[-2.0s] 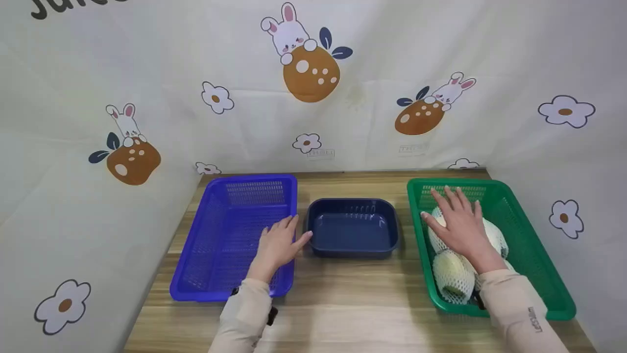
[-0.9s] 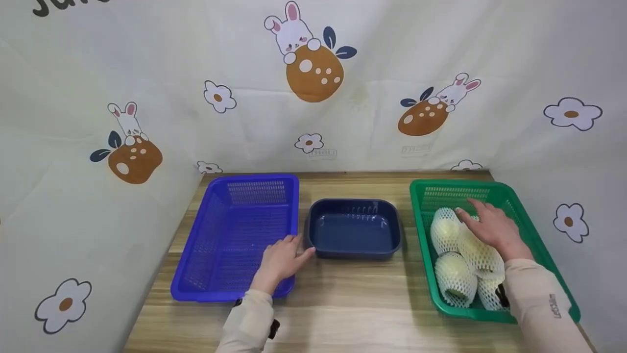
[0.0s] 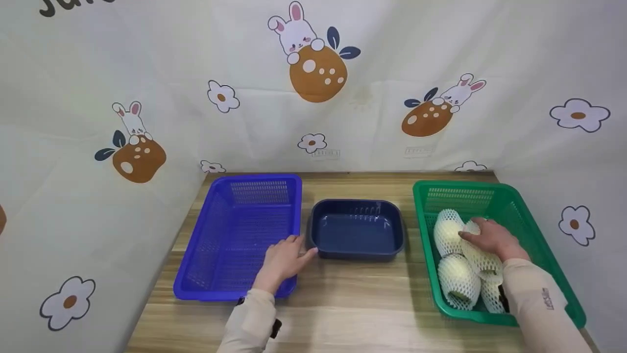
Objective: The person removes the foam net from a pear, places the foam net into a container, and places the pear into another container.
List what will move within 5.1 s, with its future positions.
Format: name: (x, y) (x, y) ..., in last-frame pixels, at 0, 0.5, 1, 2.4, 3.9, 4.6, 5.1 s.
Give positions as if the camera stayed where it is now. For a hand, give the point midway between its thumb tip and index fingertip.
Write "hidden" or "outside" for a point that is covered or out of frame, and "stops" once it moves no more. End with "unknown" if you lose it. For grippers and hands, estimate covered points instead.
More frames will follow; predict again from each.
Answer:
yellow pear: (482, 251) (481, 251) (482, 250) (431, 214) (360, 280) stops
white foam net: (483, 254) (482, 254) (483, 254) (430, 214) (358, 281) stops
right hand: (462, 230) (461, 241) (461, 242) (415, 212) (350, 287) stops

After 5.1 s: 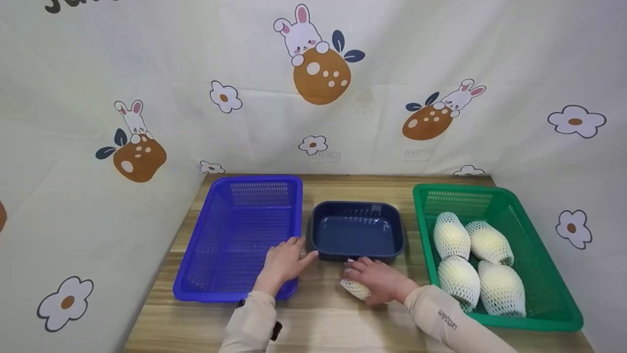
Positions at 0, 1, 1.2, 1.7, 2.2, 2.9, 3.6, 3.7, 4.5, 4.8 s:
left hand: (306, 248) (320, 249) (335, 257) (347, 272) (350, 279) (354, 282) (352, 281) (353, 281) (344, 274) (340, 280)

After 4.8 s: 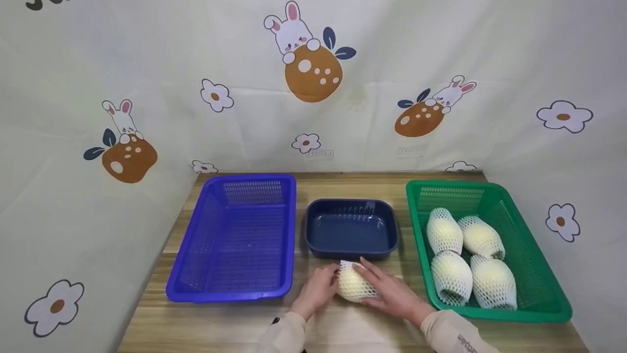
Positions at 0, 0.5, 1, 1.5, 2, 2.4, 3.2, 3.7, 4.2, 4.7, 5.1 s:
yellow pear: (354, 281) (351, 283) (352, 284) (351, 285) (352, 285) (350, 286) (349, 286) (347, 287) (343, 283) (332, 264) (312, 243)
white foam net: (357, 281) (354, 282) (356, 283) (357, 285) (358, 285) (358, 286) (361, 287) (361, 287) (357, 282) (361, 256) (363, 223)
left hand: (335, 277) (334, 277) (339, 280) (346, 285) (348, 287) (347, 286) (348, 289) (346, 288) (342, 285) (332, 267) (311, 246)
right hand: (354, 286) (356, 288) (354, 289) (357, 287) (355, 286) (357, 288) (362, 287) (367, 284) (361, 280) (368, 256) (370, 224)

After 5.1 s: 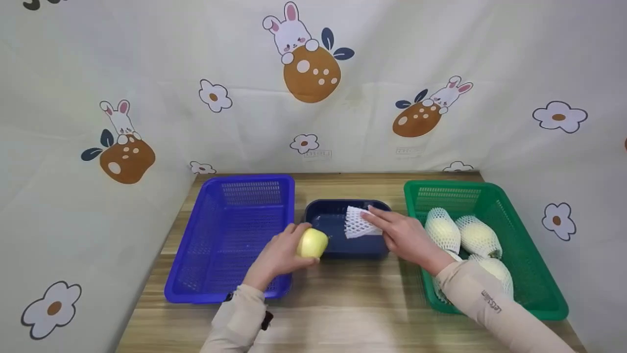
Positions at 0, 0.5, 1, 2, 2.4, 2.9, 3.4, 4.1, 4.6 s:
yellow pear: (312, 243) (281, 224) (267, 221) (260, 224) (263, 232) (265, 226) (266, 235) (270, 238) (270, 240)
white foam net: (362, 223) (357, 200) (353, 191) (352, 196) (351, 203) (348, 212) (348, 224) (350, 232) (352, 233)
left hand: (310, 246) (284, 229) (268, 226) (262, 233) (262, 238) (264, 232) (266, 238) (267, 243) (265, 245)
right hand: (368, 224) (363, 201) (359, 193) (356, 198) (355, 205) (350, 213) (348, 224) (347, 235) (348, 235)

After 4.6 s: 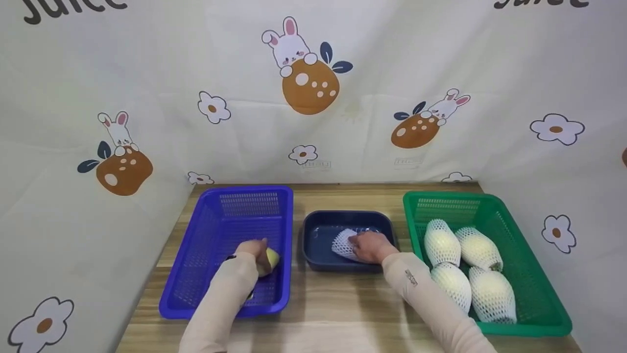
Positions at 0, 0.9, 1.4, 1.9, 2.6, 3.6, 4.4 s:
yellow pear: (267, 259) (252, 255) stops
yellow pear: (452, 285) (452, 285) (452, 285) (452, 285) (452, 285) (452, 288) (453, 273)
left hand: (262, 258) (269, 240) (286, 230) (290, 243) (291, 251) stops
right hand: (347, 247) (360, 222) (387, 214) (417, 224) (428, 265) (433, 285) (430, 266)

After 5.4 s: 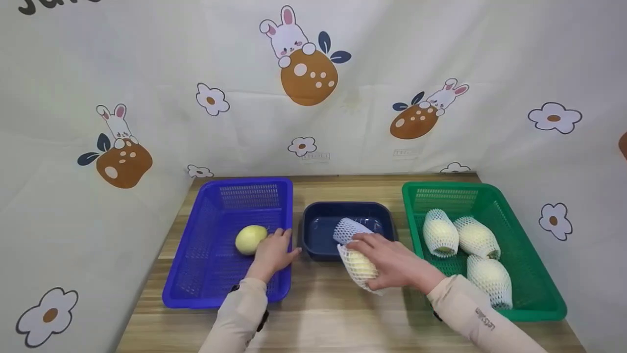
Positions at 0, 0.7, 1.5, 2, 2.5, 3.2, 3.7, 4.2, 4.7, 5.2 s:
yellow pear: (363, 266) (351, 281) stops
white foam net: (362, 268) (349, 282) (347, 288) (346, 288) (344, 288) (347, 284) stops
left hand: (291, 243) (291, 243) (291, 243) (293, 243) (325, 256) (332, 280) (336, 284) stops
right hand: (353, 268) (343, 285) (341, 290) (340, 289) (341, 288) (343, 287) (347, 289) stops

